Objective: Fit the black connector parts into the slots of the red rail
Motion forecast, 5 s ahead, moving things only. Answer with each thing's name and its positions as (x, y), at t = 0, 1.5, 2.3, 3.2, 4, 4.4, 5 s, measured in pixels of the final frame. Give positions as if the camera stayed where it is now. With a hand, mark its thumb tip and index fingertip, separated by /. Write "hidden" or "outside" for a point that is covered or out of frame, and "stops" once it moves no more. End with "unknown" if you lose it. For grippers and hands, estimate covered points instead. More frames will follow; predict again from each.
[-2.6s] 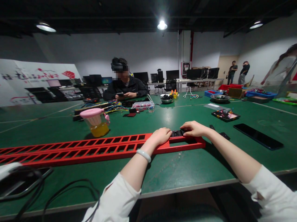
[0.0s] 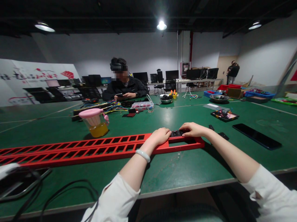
black connector part: (211, 128) (211, 128) hidden (210, 127) (198, 123) (195, 123) (187, 129)
right hand: (184, 136)/(179, 132) (184, 136)/(179, 132) (192, 127)/(185, 123) (214, 131)/(209, 126) (198, 129)/(196, 125) (195, 128)/(193, 123) (189, 133)/(185, 128)

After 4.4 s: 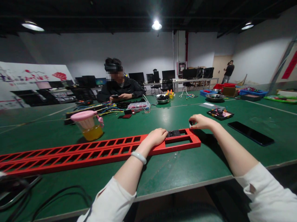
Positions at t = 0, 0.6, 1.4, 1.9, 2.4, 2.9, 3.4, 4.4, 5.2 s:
black connector part: (191, 123) (183, 129) stops
right hand: (192, 127)/(189, 123) (185, 133)/(181, 128) (184, 135)/(179, 129) (184, 135)/(179, 129) (184, 134)/(178, 129) (184, 135)/(179, 129) stops

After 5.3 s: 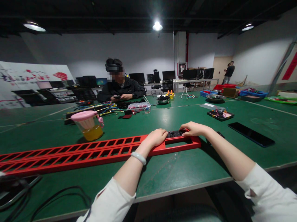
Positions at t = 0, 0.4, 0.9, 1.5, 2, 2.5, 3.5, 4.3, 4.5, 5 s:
black connector part: hidden hidden hidden hidden hidden (207, 136) (203, 134) (199, 129) (199, 128) (179, 127)
right hand: (184, 136)/(180, 132) (184, 136)/(180, 132) (184, 135)/(179, 132) (184, 134)/(180, 130) (212, 141)/(208, 135) (214, 142)/(209, 138) (203, 137)/(202, 133) (197, 131)/(199, 128) (196, 131)/(199, 126) (177, 134)/(178, 125)

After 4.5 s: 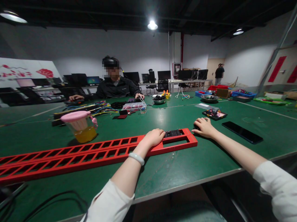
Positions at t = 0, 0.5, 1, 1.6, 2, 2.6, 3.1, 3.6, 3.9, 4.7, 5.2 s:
black connector part: (195, 128) (176, 126) (170, 138) (168, 140) (167, 141) (166, 143) stops
right hand: (193, 131)/(195, 126) (174, 134)/(176, 124) (168, 148)/(169, 137) (167, 146)/(166, 138) (168, 147)/(163, 137) (169, 149)/(164, 141) stops

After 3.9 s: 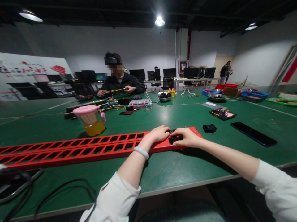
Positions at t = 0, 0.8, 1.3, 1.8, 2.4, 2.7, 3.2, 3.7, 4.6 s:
right hand: (174, 145)/(170, 137) (175, 144)/(171, 137) (174, 145)/(170, 137) (174, 145)/(170, 136) (174, 144)/(170, 137) (174, 145)/(170, 137) (174, 145)/(170, 140) (175, 161)/(170, 141) (177, 143)/(173, 135)

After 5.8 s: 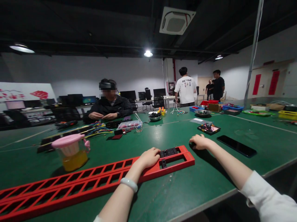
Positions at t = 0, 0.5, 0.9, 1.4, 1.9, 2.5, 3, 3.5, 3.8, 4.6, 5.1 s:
black connector part: (192, 145) (182, 139) (173, 153) (171, 160) (170, 162) (170, 162) (170, 163) (169, 163) stops
right hand: (194, 148)/(190, 144) (180, 144)/(179, 133) (171, 161)/(168, 150) (170, 169)/(166, 156) (171, 170)/(167, 158) (170, 169)/(165, 158) (171, 171)/(165, 160) (170, 171)/(165, 161) (169, 172)/(164, 162) (170, 165)/(167, 167) (169, 167)/(168, 169)

